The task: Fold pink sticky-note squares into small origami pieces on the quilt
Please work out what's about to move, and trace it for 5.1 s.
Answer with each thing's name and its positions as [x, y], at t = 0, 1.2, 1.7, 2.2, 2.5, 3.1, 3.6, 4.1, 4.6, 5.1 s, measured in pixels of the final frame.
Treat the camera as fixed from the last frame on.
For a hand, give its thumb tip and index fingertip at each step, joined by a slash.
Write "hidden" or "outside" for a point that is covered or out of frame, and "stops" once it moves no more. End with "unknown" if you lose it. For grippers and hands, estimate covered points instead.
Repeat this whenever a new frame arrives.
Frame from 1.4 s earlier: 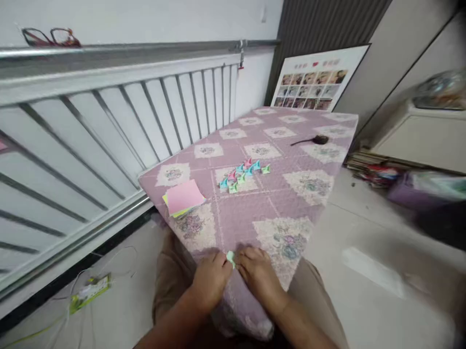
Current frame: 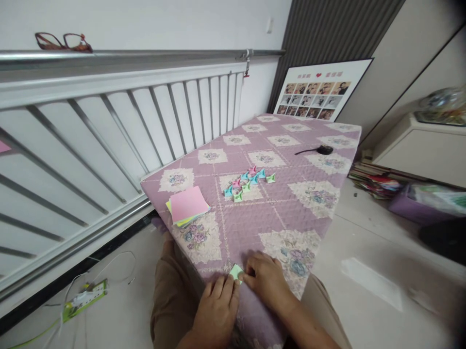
left hand: [237, 298]/[238, 281] [238, 296]/[240, 283] [228, 284]/[236, 276] [233, 280]/[235, 280] [234, 278]/[233, 279] [229, 274]/[230, 279] [229, 272]/[230, 280] [230, 269]/[229, 275] [229, 270]/[228, 275] [230, 270]/[227, 268]
right hand: [243, 273]/[249, 275] [241, 253]/[243, 248] [247, 282]/[234, 274] [243, 281]/[235, 274] [242, 281]/[234, 272] [240, 275]/[240, 281] [243, 272]/[243, 278] [242, 269]/[242, 275] [241, 267]/[245, 273] [242, 268]/[246, 274]

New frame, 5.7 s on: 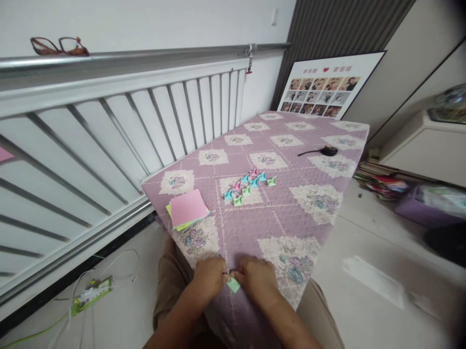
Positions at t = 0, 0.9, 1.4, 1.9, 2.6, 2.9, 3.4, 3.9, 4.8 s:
left hand: [227, 279]/[225, 277] [228, 281]/[224, 278] [230, 281]/[231, 286] [231, 290]/[230, 284] [229, 291]/[228, 286] [229, 289]/[228, 285] [230, 281]/[231, 285] [231, 284]/[232, 289] [233, 281]/[235, 281]
right hand: [236, 272]/[242, 275] [242, 277]/[242, 277] [240, 291]/[232, 281] [237, 287]/[233, 280] [235, 291]/[233, 283] [237, 289]/[233, 284] [241, 282]/[238, 288] [245, 284]/[238, 285] [245, 282]/[239, 283]

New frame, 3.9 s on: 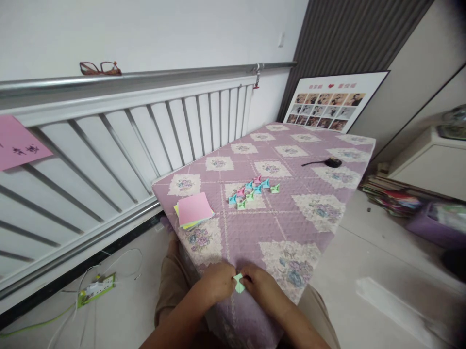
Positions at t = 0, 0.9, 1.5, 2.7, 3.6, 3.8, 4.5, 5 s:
left hand: [232, 280]/[233, 285] [234, 277]/[236, 278] [232, 278]/[236, 280] [232, 283]/[233, 284] [234, 302]/[238, 284] [234, 302]/[238, 284] [238, 301]/[242, 286] [223, 298]/[235, 285]
right hand: [245, 280]/[239, 281] [245, 278]/[240, 279] [244, 277]/[241, 280] [244, 283]/[240, 289] [245, 278]/[246, 281] [247, 276]/[249, 267] [248, 276]/[249, 254] [245, 286]/[239, 281]

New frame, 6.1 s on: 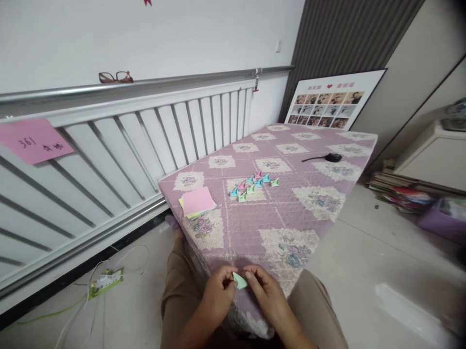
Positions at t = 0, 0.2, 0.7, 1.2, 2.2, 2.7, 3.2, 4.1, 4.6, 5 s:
light green origami paper piece: [240, 281] [236, 283] [240, 287] [239, 284] [240, 289] [239, 275] [245, 272] [250, 277] stops
left hand: [233, 284]/[239, 273] [234, 287]/[235, 271] [234, 281]/[234, 289] [229, 279]/[233, 278] [234, 280]/[239, 291] [227, 274]/[230, 277] [230, 273]/[231, 274] [242, 279]/[249, 280] stops
right hand: [246, 272]/[242, 274] [245, 281]/[242, 275] [247, 280]/[244, 280] [246, 281]/[246, 292] [246, 280]/[245, 292] [253, 275]/[252, 281] [258, 269]/[259, 278] [261, 277]/[258, 281] [262, 274]/[260, 280] [262, 273]/[261, 278]

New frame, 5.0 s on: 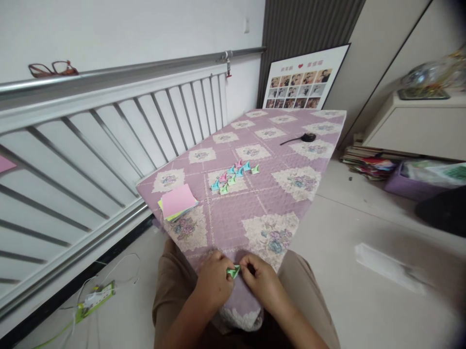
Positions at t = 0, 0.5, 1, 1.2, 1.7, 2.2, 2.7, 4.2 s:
light green origami paper piece: [233, 272] [236, 270] [234, 271] [232, 272] [227, 276] [224, 272] [223, 272] [240, 224]
left hand: [226, 276]/[234, 271] [231, 269]/[232, 275] [230, 272]/[231, 272] [229, 272]/[230, 273] [225, 278]/[228, 274] [220, 279]/[224, 279] [218, 275]/[222, 283] [232, 230]/[238, 230]
right hand: [243, 266]/[243, 271] [244, 266]/[243, 272] [244, 266]/[244, 272] [241, 268]/[241, 270] [237, 275]/[230, 277] [230, 271]/[228, 272] [229, 268]/[226, 272] [257, 221]/[254, 223]

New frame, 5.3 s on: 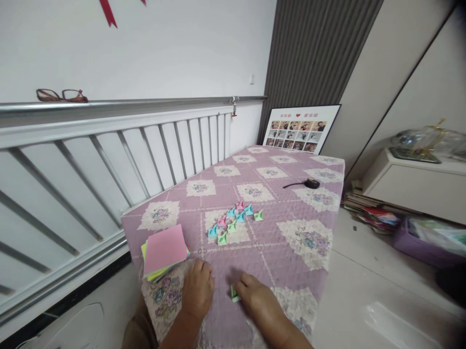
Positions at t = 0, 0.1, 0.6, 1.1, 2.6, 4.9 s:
light green origami paper piece: [234, 293] [234, 285] [252, 224] [248, 219] [251, 219] [245, 222]
left hand: [207, 274]/[212, 274] [207, 274]/[212, 272] [207, 273]/[214, 267] [206, 276]/[213, 266] [206, 275]/[213, 267] [165, 261]/[169, 252]
right hand: [242, 291]/[234, 293] [241, 283]/[236, 289] [254, 227]/[252, 231] [250, 223]/[249, 223] [248, 226]/[248, 226] unknown

